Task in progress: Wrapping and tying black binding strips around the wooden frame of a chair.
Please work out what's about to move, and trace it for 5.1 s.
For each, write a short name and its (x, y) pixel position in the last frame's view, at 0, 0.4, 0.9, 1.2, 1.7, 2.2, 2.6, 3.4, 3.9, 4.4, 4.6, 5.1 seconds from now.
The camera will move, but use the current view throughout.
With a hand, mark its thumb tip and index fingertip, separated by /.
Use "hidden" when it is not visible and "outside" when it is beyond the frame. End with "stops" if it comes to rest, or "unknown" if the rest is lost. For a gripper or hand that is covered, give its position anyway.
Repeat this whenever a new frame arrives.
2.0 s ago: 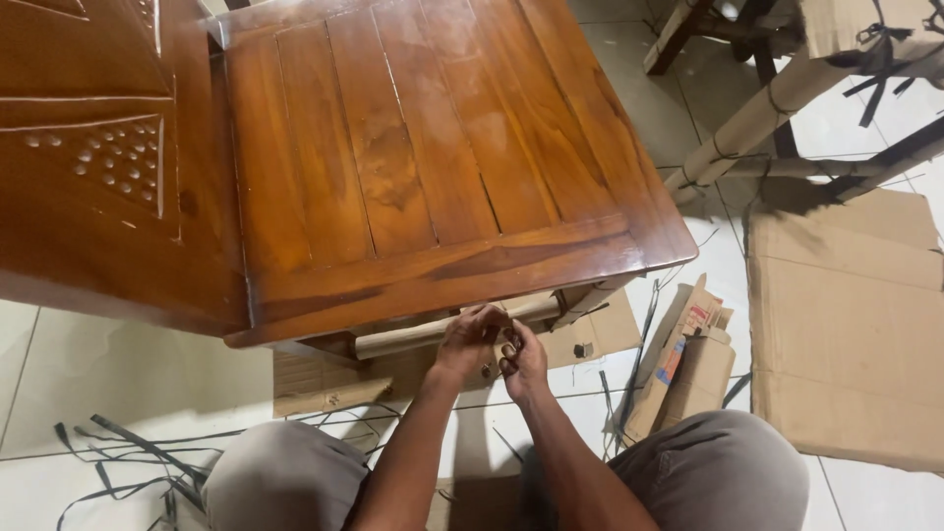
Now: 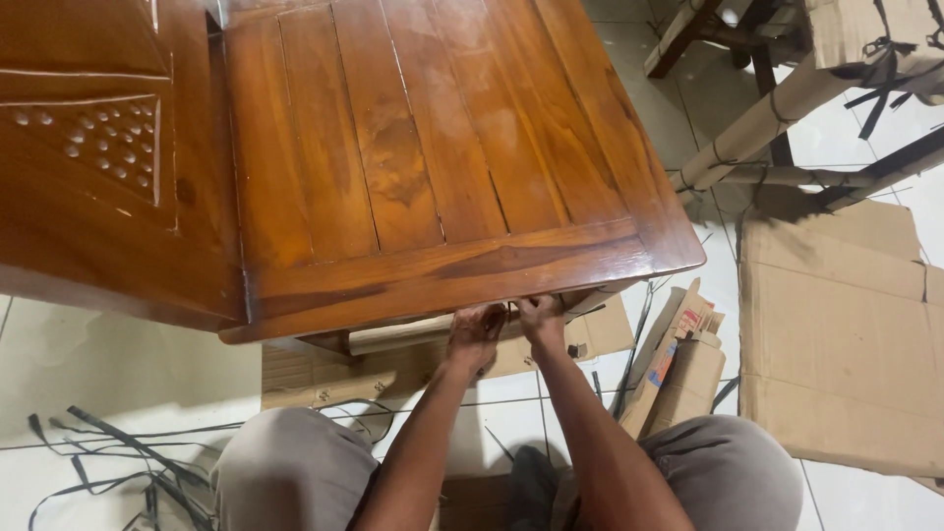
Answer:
black binding strip: (512, 307) (513, 311) (507, 325) (507, 331) (508, 326) (509, 325) stops
left hand: (505, 319)/(499, 321) (503, 322)/(503, 327) (515, 327)/(506, 330) (516, 321)/(507, 329) (477, 305)/(490, 302) (514, 313)/(515, 311) (497, 319)/(513, 314) (509, 318)/(513, 315) (491, 310)/(504, 308) (515, 317)/(514, 321) (510, 314)/(509, 326) (517, 329)/(518, 323)
right hand: (518, 303)/(517, 301) (523, 297)/(515, 301) (514, 338)/(531, 322) (508, 335)/(510, 326) (514, 336)/(511, 330) (513, 337)/(516, 336) (507, 328)/(509, 326) (520, 322)/(529, 320) (518, 324)/(518, 324) stops

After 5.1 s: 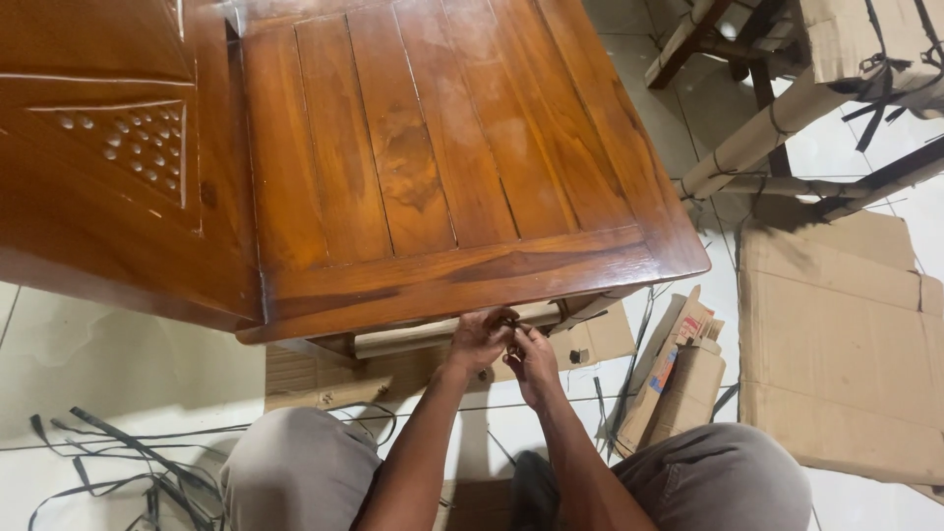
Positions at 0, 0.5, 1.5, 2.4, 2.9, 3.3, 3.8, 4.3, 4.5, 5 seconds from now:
left hand: (516, 331)/(517, 325) (507, 319)/(508, 317) (511, 307)/(515, 310) (511, 312)/(511, 313) (499, 315)/(500, 314) (497, 317)/(503, 316) (483, 315)/(492, 312) stops

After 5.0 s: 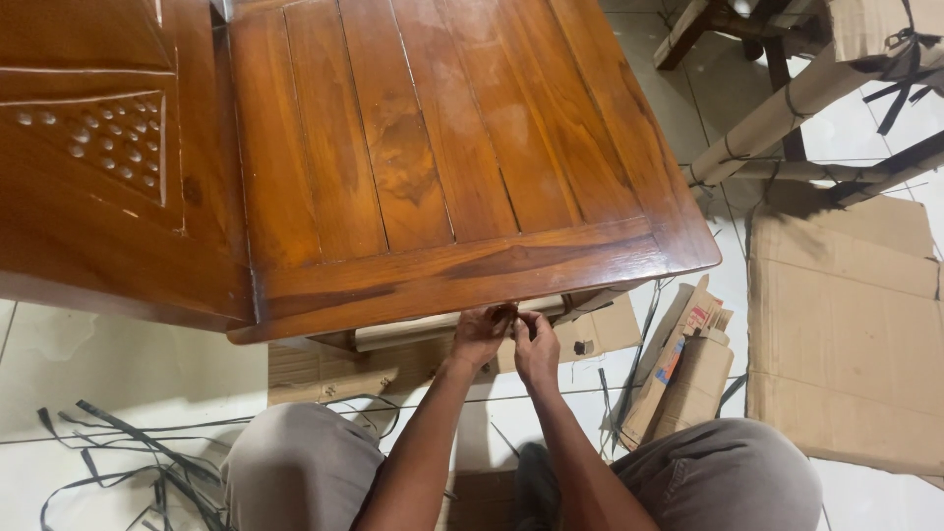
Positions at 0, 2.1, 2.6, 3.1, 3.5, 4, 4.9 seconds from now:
black binding strip: (516, 314) (514, 319) (511, 317) (514, 312) (498, 297) stops
left hand: (491, 312)/(499, 306) (487, 321)/(480, 320) (482, 308)/(488, 299) (509, 310)/(503, 317) (504, 301)/(507, 288) (498, 326)/(503, 291) (410, 406)/(411, 395)
right hand: (519, 321)/(516, 315) (519, 329)/(517, 335) (513, 332)/(512, 342) (497, 356)/(499, 365) (484, 370)/(488, 378) (479, 377)/(480, 382) (420, 396)/(422, 397)

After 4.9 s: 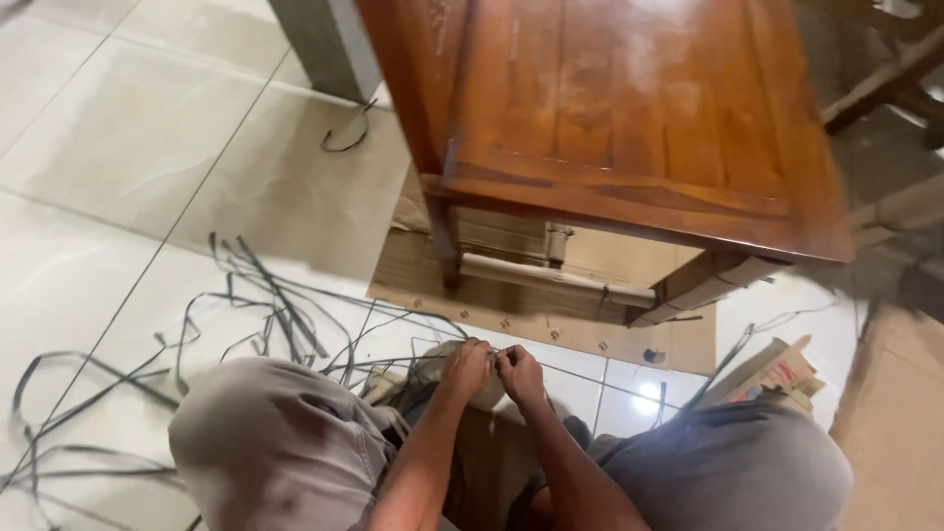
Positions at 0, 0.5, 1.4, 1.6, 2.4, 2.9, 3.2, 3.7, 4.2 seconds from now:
black binding strip: hidden hidden (366, 342) (368, 341) (399, 341) (485, 292) (465, 297) (461, 322) (499, 308)
left hand: (485, 363)/(489, 355) (404, 362)/(405, 357) (348, 355)/(345, 354) (345, 338)/(341, 340) (387, 354)/(384, 348) (326, 352)/(315, 349) (348, 337)/(341, 325) (458, 328)/(454, 326) (504, 322)/(499, 320)
right hand: (500, 356)/(500, 359) (442, 356)/(446, 358) (422, 349)/(428, 349) (423, 347)/(428, 348) (418, 319)/(419, 326) (497, 279)/(491, 282) (482, 283)/(474, 289) (475, 284)/(465, 297) (510, 306)/(499, 314)

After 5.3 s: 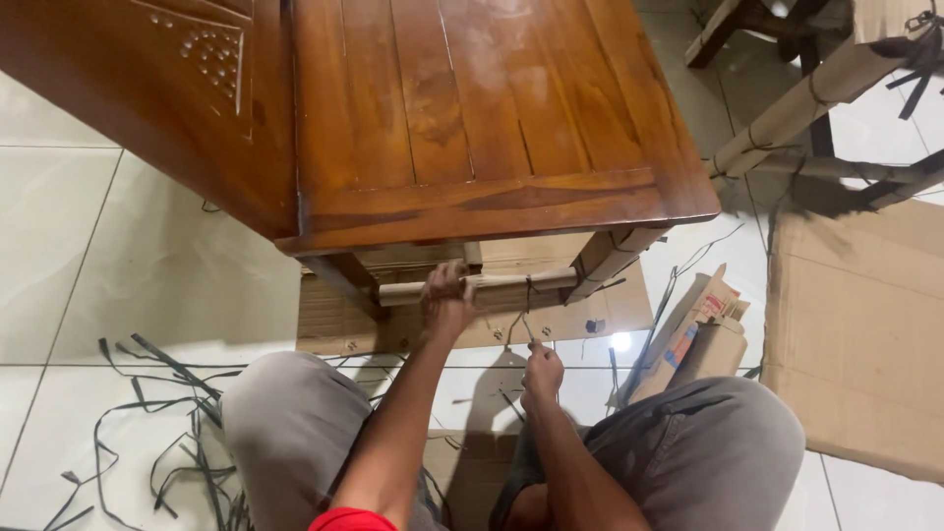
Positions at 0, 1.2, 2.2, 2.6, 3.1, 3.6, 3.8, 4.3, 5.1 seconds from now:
black binding strip: (521, 327) (500, 295) (494, 297) (495, 295) (498, 298) (495, 293) stops
left hand: (468, 288)/(466, 273) (492, 289)/(493, 283) (503, 280)/(494, 281) (499, 280)/(495, 277) (498, 294)/(496, 296) stops
right hand: (534, 344)/(528, 348) (500, 311)/(502, 307) (490, 310)/(490, 308) (495, 318)/(490, 322) (496, 322)/(495, 314) (494, 315)/(488, 310) (495, 311)/(496, 310) (497, 301)/(501, 303) (499, 299)/(504, 299)

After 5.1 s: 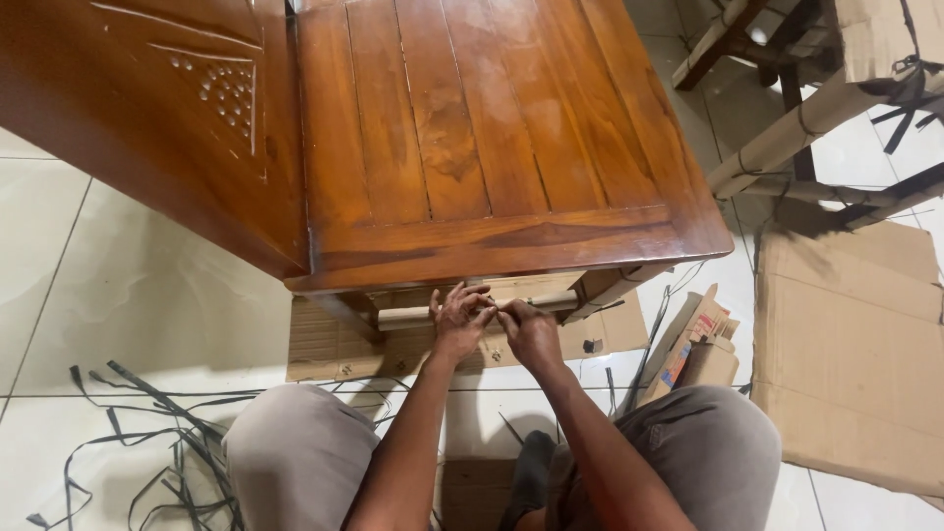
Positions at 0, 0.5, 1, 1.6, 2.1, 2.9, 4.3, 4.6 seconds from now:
left hand: (496, 311)/(495, 311) (498, 300)/(493, 303) (490, 291)/(487, 295) (475, 290)/(471, 294) (471, 288)/(469, 292) (478, 290)/(478, 301) (493, 314)/(492, 313) (490, 316)/(492, 313)
right hand: (497, 317)/(502, 317) (508, 307)/(502, 311) (507, 308)/(505, 311) (505, 332)/(501, 329) (503, 336)/(494, 324) (509, 321)/(503, 312) (495, 312)/(504, 312) (496, 316)/(498, 312)

